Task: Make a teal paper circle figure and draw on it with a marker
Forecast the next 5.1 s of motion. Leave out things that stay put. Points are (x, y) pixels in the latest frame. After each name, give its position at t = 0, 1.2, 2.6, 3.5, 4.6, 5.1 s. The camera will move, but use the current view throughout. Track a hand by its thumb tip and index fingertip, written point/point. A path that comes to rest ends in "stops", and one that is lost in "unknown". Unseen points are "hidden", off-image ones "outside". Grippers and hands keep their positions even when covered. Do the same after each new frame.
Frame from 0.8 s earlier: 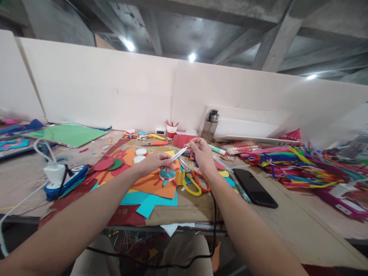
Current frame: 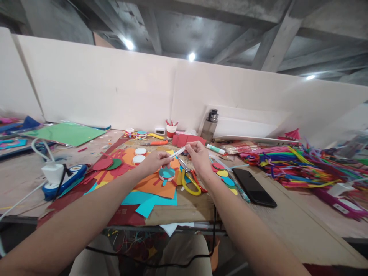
white marker: (178, 152) (185, 131) hidden hidden hidden hidden
pink marker: hidden hidden hidden (174, 140) (177, 158) (156, 162)
left hand: (174, 159)/(171, 166) (169, 149)/(167, 158) (169, 170)/(162, 171) (171, 150)/(171, 155) (156, 177)/(146, 181) (154, 163)/(145, 169)
right hand: (186, 144)/(187, 145) (185, 129)/(193, 125) (177, 111)/(180, 110) (178, 129)/(178, 133) (168, 167)/(175, 164) (146, 181)/(147, 167)

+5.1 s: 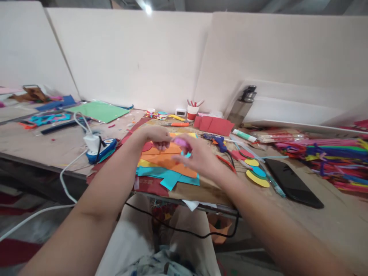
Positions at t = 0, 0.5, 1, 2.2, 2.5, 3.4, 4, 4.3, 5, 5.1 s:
pink marker: (181, 143) (136, 188) (166, 144) (215, 126) (235, 118) (216, 136) (220, 133) stops
teal paper circle figure: (190, 156) (190, 156) hidden (193, 136) (193, 134) (195, 135) (199, 133) stops
left hand: (177, 143)/(168, 148) (159, 117)/(158, 123) (162, 114)/(161, 122) (199, 137)/(194, 139) (198, 134)/(192, 137) (200, 135)/(198, 137) (201, 134)/(198, 134) (201, 133)/(200, 134) (201, 135)/(203, 134) (201, 135)/(203, 134)
right hand: (171, 160)/(172, 146) (129, 194)/(136, 187) (161, 151)/(166, 141) (204, 132)/(206, 129) (230, 116)/(220, 117) (206, 129)/(206, 131) (210, 127)/(211, 130) stops

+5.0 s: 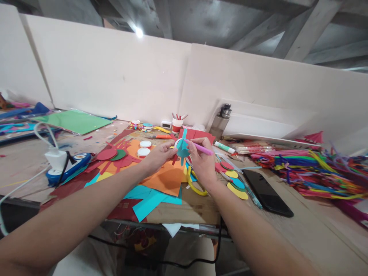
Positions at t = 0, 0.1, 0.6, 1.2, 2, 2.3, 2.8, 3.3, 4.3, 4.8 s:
pink marker: (199, 147) (199, 147) (197, 149) (195, 150) (194, 152) (194, 152) (194, 154) (194, 154) (196, 152) (200, 151)
teal paper circle figure: (182, 148) (182, 148) (182, 148) (182, 148) (182, 146) (182, 146) (182, 144) (182, 144) (179, 141) (179, 140)
left hand: (181, 149)/(185, 147) (181, 149)/(185, 147) (181, 150)/(183, 149) (181, 149)/(183, 147) (180, 148)/(183, 147) (181, 147)/(183, 146) (179, 145)/(182, 145) (178, 144)/(183, 142) (176, 141)/(178, 145) (176, 141)/(177, 144)
right hand: (189, 141)/(191, 144) (189, 141)/(191, 144) (188, 142)/(189, 144) (184, 145)/(186, 147) (182, 147)/(184, 150) (182, 148)/(185, 152) (183, 148)/(185, 153) (182, 148)/(185, 154) (185, 148)/(187, 153) (187, 146)/(188, 151)

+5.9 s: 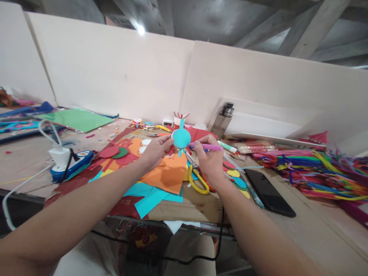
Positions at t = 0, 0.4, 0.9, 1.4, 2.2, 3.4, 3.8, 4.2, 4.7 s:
teal paper circle figure: (181, 138) (182, 138) (183, 141) (184, 142) (186, 145) (187, 148) (186, 149) (185, 143) (185, 146)
left hand: (177, 139)/(179, 140) (178, 140)/(180, 141) (180, 141)/(181, 143) (181, 142)/(183, 144) (181, 146)/(185, 145) (184, 149)/(187, 148) (184, 149)/(187, 148) (182, 144)/(185, 144) (183, 146)/(186, 145)
right hand: (196, 141)/(197, 147) (198, 140)/(199, 146) (200, 139)/(201, 145) (201, 138)/(202, 145) (202, 138)/(203, 144) (199, 139)/(200, 145) (197, 140)/(198, 146) (199, 138)/(197, 139) (194, 140)/(193, 141)

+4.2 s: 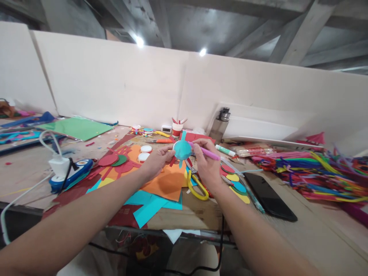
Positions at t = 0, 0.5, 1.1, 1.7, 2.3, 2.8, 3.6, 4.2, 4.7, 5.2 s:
pink marker: (205, 152) (201, 154) (202, 154) (201, 154) (206, 149) (200, 150) (198, 154) (189, 159) (191, 158) (193, 159)
teal paper circle figure: (182, 150) (183, 152) (183, 152) (183, 153) (180, 145) (181, 148) (173, 150) (177, 152) stops
left hand: (179, 150)/(183, 150) (181, 153)/(184, 151) (181, 153)/(183, 152) (181, 153)/(184, 152) (176, 147)/(179, 147) (173, 143)/(179, 149) (168, 145)/(174, 147) (174, 148)/(178, 153) stops
right hand: (195, 144)/(193, 146) (191, 147)/(190, 148) (192, 147)/(191, 148) (190, 147)/(189, 148) (198, 140)/(195, 141) (189, 147)/(190, 144) (189, 148)/(188, 146) (181, 154)/(180, 153) stops

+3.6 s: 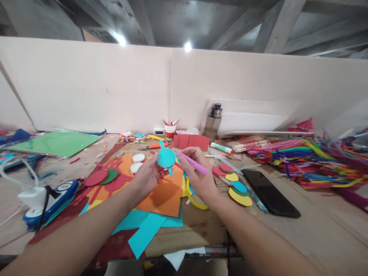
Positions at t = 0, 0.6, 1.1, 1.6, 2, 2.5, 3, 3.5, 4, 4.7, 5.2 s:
pink marker: (192, 163) (184, 168) (186, 167) stops
teal paper circle figure: (166, 158) (170, 161) (171, 162) (170, 161) (165, 156) (166, 157) (170, 161) (171, 163) stops
left hand: (160, 152)/(167, 155) (167, 156)/(171, 162) (167, 157)/(172, 162) (166, 155)/(170, 162) (160, 151)/(165, 157) (161, 152)/(165, 158) (167, 156)/(170, 163) (169, 157)/(170, 164) stops
right hand: (182, 157)/(181, 154) (174, 164)/(173, 162) (176, 163)/(175, 160) (176, 163)/(175, 161) (175, 161)/(175, 161) (177, 160)/(177, 160) (174, 165)/(175, 161) stops

